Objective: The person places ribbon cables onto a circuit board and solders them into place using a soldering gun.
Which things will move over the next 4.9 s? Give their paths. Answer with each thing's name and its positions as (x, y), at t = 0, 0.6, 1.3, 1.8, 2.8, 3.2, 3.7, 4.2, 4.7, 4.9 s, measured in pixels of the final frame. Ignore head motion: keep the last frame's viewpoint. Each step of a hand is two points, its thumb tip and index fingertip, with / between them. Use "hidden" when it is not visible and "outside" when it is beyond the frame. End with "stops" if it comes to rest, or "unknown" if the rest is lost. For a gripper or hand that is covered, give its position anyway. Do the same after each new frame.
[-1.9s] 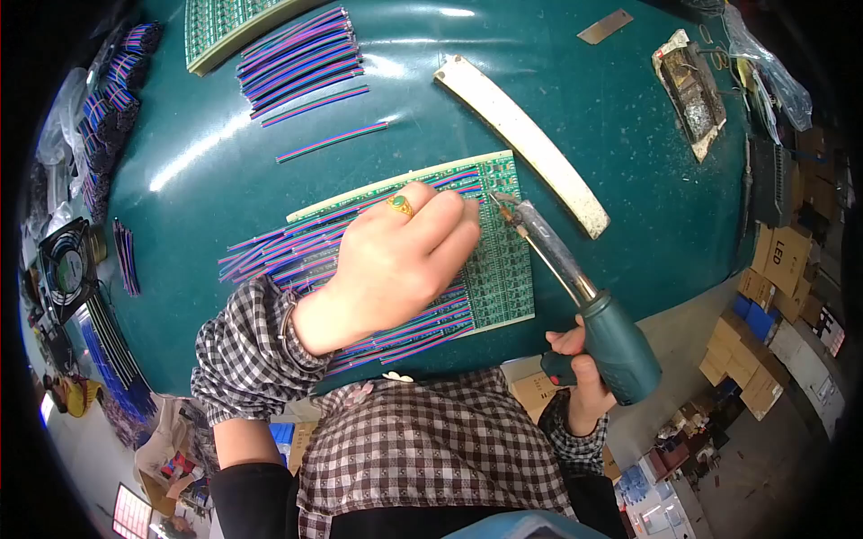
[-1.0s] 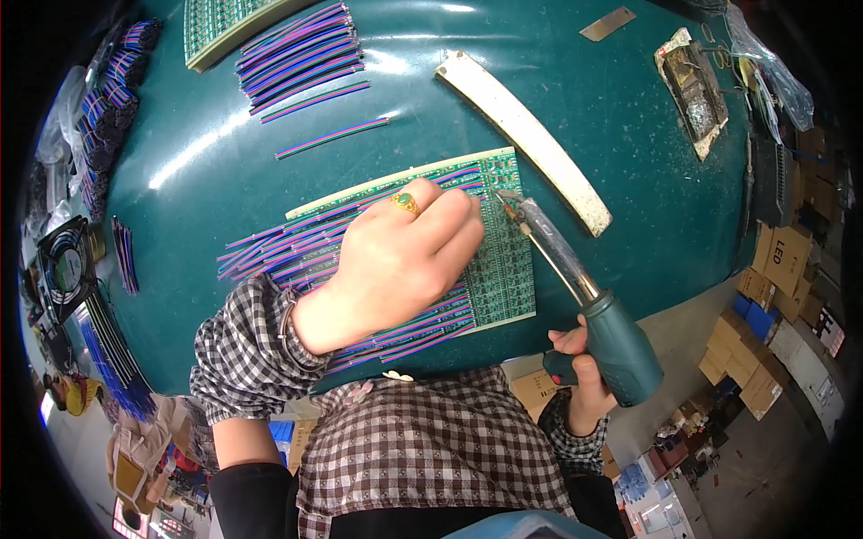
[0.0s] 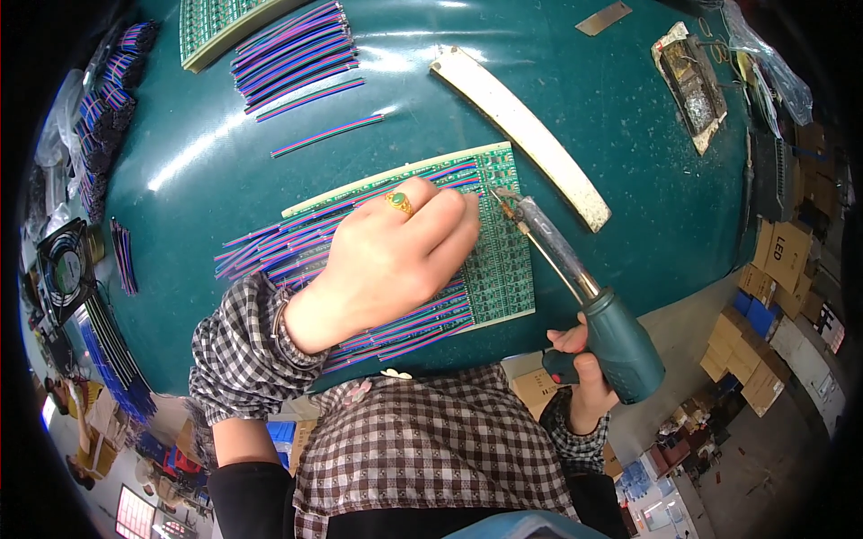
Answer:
teal soldering gun: (606, 321) (604, 321) (606, 323) (606, 323) (607, 323) (624, 314) (649, 300) (647, 315) (650, 315) (640, 318)
multicolored ribbon cable: (468, 187) (469, 189) (470, 188) (472, 187) (471, 187) (470, 187) (405, 199) (405, 199) hidden hidden
multicolored ribbon cable: (326, 133) (326, 133) (326, 133) (326, 133) (326, 133) (326, 133) (316, 133) (319, 130) (422, 208) (424, 210)

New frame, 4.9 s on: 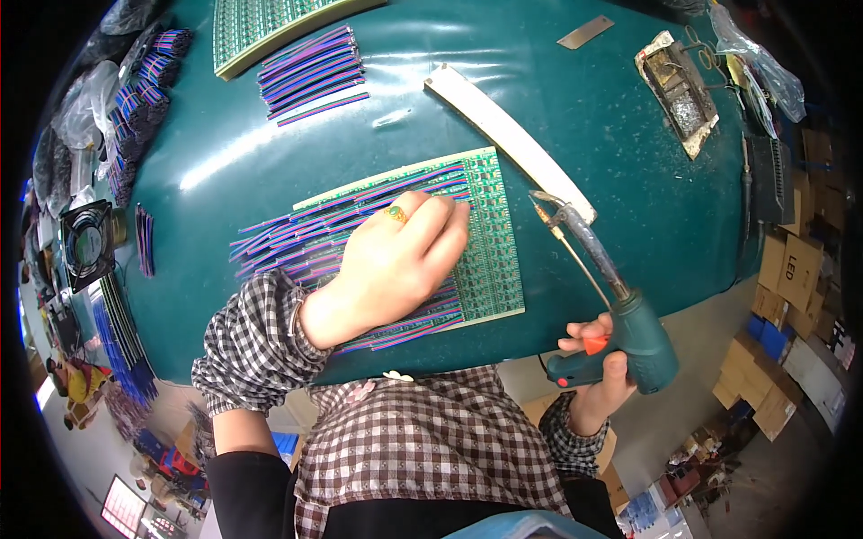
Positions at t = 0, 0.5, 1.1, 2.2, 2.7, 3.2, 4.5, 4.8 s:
teal soldering gun: (634, 321) (598, 326) (591, 321) (596, 324) (593, 323) (590, 323) (625, 289) (604, 265)
left hand: (445, 244)/(461, 211) (446, 245)/(460, 215) (445, 248)/(458, 219) (446, 247)/(459, 217) (445, 246)/(460, 213) (446, 248)/(457, 219) (405, 182)/(431, 170) (393, 186)/(425, 173)
right hand: (619, 355)/(605, 310) (564, 363)/(573, 314) (554, 357)/(567, 312) (563, 360)/(573, 312) unknown

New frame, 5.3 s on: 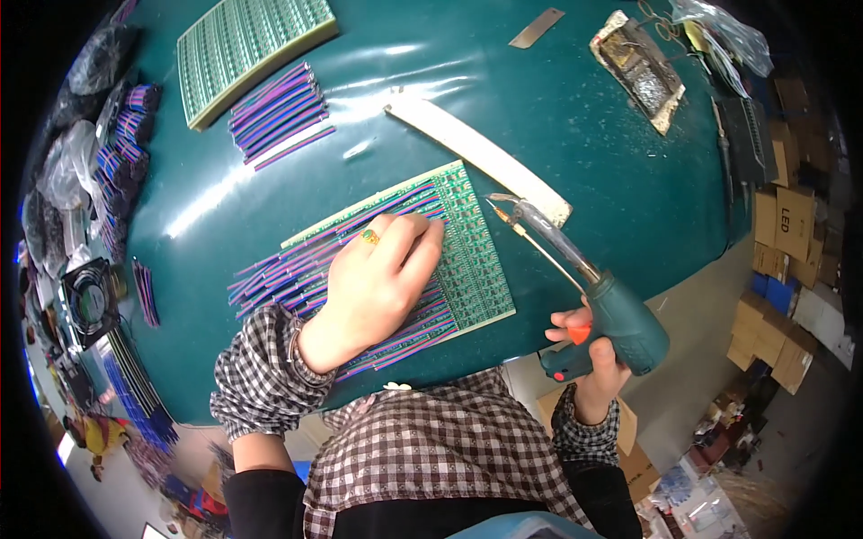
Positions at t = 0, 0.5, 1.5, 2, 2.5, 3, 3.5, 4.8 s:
teal soldering gun: (614, 303) (596, 323) (584, 327) (581, 326) (589, 327) (585, 329) (583, 328) (635, 274)
right hand: (600, 341)/(586, 290) (572, 368)/(564, 326) (554, 371)/(550, 341) (553, 367)/(551, 337) (559, 370)/(561, 324) (554, 372)/(553, 335) (551, 370)/(549, 346) (633, 316)/(601, 272)

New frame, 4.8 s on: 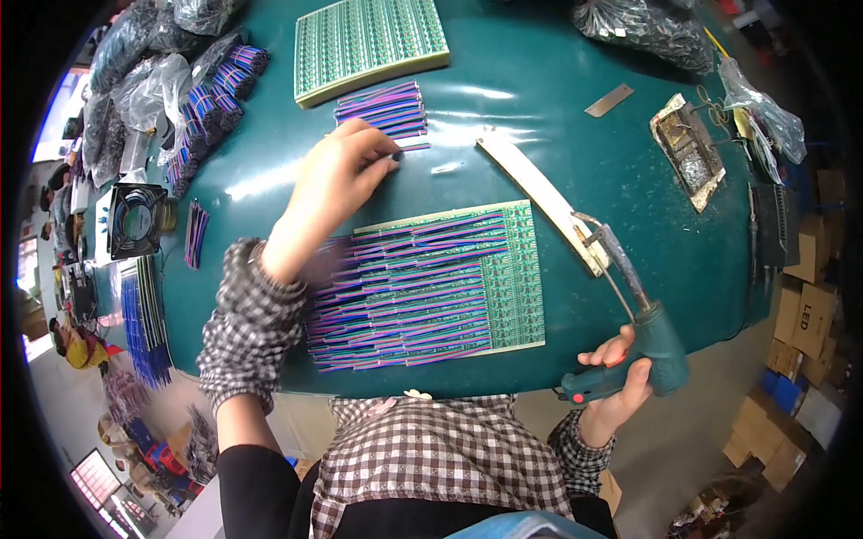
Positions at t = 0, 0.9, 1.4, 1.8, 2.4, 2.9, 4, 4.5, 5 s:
teal soldering gun: (655, 330) (652, 363) (643, 365) (619, 373) (603, 369) stops
multicolored ribbon cable: (394, 151) (465, 257) stops
left hand: (389, 170)/(392, 152) (483, 283)/(498, 263) (480, 293)/(506, 259) (480, 293)/(502, 261) (484, 289)/(502, 264) (486, 292)/(502, 267) (487, 287)/(500, 268) (481, 288)/(499, 270) (478, 288)/(500, 269)
right hand: (648, 365)/(626, 326) (643, 394)/(623, 356) (630, 399)/(616, 358) (593, 407)/(595, 366) (570, 400)/(582, 362) (572, 401)/(582, 364) (575, 406)/(583, 367) stops

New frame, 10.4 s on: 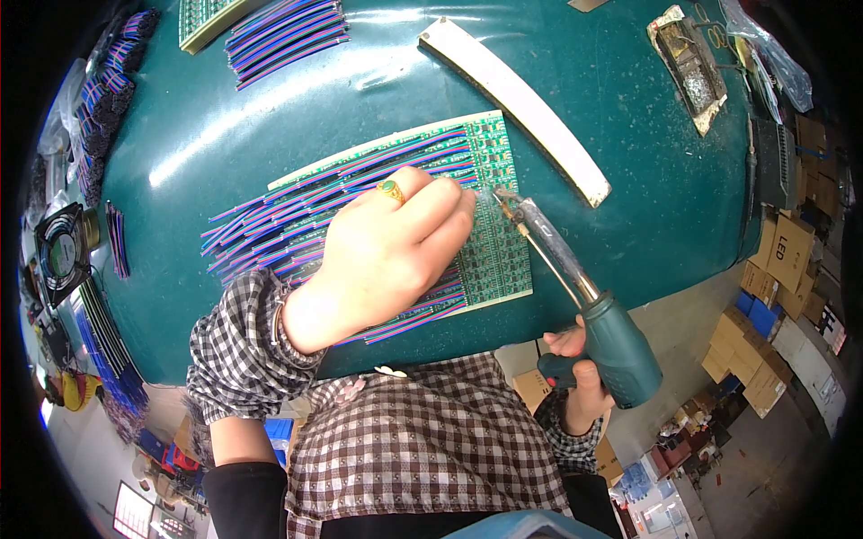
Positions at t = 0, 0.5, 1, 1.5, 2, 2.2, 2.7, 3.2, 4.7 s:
teal soldering gun: (608, 325) (639, 299) (652, 300) (646, 297) (643, 303) (640, 304) (641, 307) (642, 306) (598, 325)
multicolored ribbon cable: (423, 195) (414, 194) (404, 192) (404, 192) (404, 192) (404, 192) (404, 192) hidden hidden
multicolored ribbon cable: hidden hidden (303, 58) (298, 62) (295, 71) (298, 74) (296, 46) (424, 198) (428, 206)
left hand: (435, 232)/(465, 200) (426, 240)/(460, 201) (312, 84)/(306, 75) (307, 70)/(293, 63) (312, 62)/(298, 57) (317, 64)/(305, 56) (301, 66)/(310, 53) (429, 226)/(448, 192) (451, 240)/(472, 207)
right hand: (574, 368)/(580, 312) (633, 346)/(602, 287) (646, 341)/(618, 290) (637, 335)/(613, 287) (635, 341)/(610, 294) (635, 340)/(608, 295) (630, 341)/(606, 297) (635, 344)/(610, 298) (563, 369)/(570, 316)

